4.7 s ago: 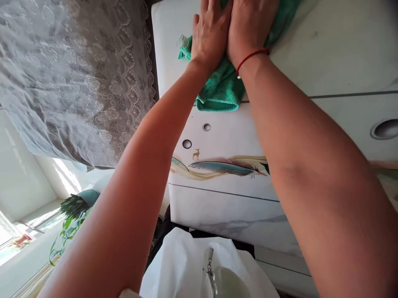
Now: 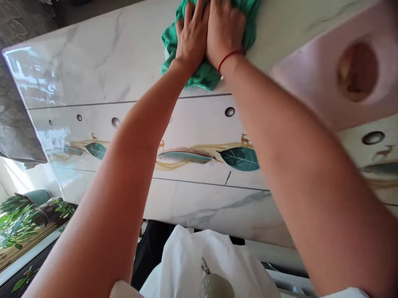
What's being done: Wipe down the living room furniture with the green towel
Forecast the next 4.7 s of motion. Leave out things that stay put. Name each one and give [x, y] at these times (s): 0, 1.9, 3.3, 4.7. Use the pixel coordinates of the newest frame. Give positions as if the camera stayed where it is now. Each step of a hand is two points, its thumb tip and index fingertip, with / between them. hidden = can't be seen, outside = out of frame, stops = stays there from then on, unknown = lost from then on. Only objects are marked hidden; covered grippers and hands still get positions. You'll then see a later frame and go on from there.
green towel: [208, 41] [192, 48] [172, 59] [49, 63]
left hand: [205, 33]/[209, 15] [183, 63]/[191, 42] [122, 39]/[135, 20] [83, 168]/[86, 165]
right hand: [220, 9]/[216, 16] [187, 55]/[193, 44] [120, 25]/[123, 10] [34, 76]/[29, 49]

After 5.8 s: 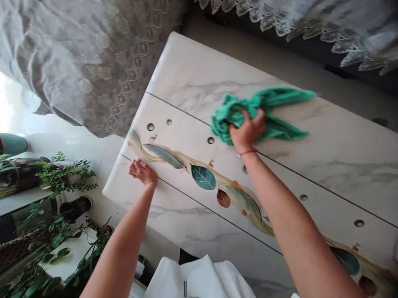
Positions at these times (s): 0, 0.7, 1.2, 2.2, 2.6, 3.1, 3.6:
green towel: [252, 116] [279, 158] [261, 181] [316, 244] [214, 189] [140, 164] [305, 270]
left hand: [141, 164]/[141, 159] [138, 157]/[136, 156] [140, 158]/[140, 156] [151, 265]/[138, 252] [140, 252]/[134, 243] [140, 250]/[135, 240] [154, 260]/[144, 252]
right hand: [232, 125]/[241, 110] [268, 175]/[275, 162] [235, 177]/[245, 171] [289, 240]/[306, 234] [191, 194]/[197, 185] [133, 179]/[128, 173] [278, 268]/[296, 264]

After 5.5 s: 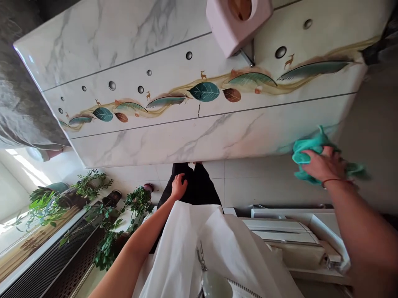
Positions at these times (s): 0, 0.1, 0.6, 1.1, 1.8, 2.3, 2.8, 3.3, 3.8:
green towel: hidden [302, 151] [171, 137] [297, 107] [317, 122] [320, 120] [217, 124] outside outside
pink tissue box: [238, 21] [238, 21] [238, 21] [228, 13] [146, 78] stops
metal nail clipper: [249, 57] [249, 57] [249, 57] [249, 57] [249, 57] [189, 101] [149, 130] [144, 132] [140, 133]
left hand: [184, 181]/[184, 176] [179, 176]/[179, 171] [166, 134]/[158, 128] [228, 56]/[235, 3] [165, 100]/[151, 89] [242, 62]/[241, 70] [157, 131]/[150, 128] [219, 12]/outside [219, 29]/[210, 16]

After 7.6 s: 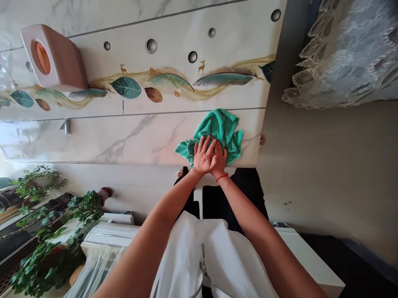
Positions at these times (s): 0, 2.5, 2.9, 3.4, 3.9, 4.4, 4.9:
green towel: [215, 138] [247, 147] [200, 125] [167, 146] [196, 42] [171, 141] [181, 155]
left hand: [216, 158]/[212, 142] [262, 186]/[258, 166] [206, 225]/[197, 218] [204, 216]/[194, 214] [216, 219]/[202, 222] [217, 216]/[202, 219] [213, 222]/[199, 225]
right hand: [204, 153]/[205, 143] [246, 152]/[246, 145] [187, 143]/[183, 128] [178, 154]/[168, 151] [176, 31]/[192, 34] [178, 154]/[170, 157] [178, 155]/[176, 161]

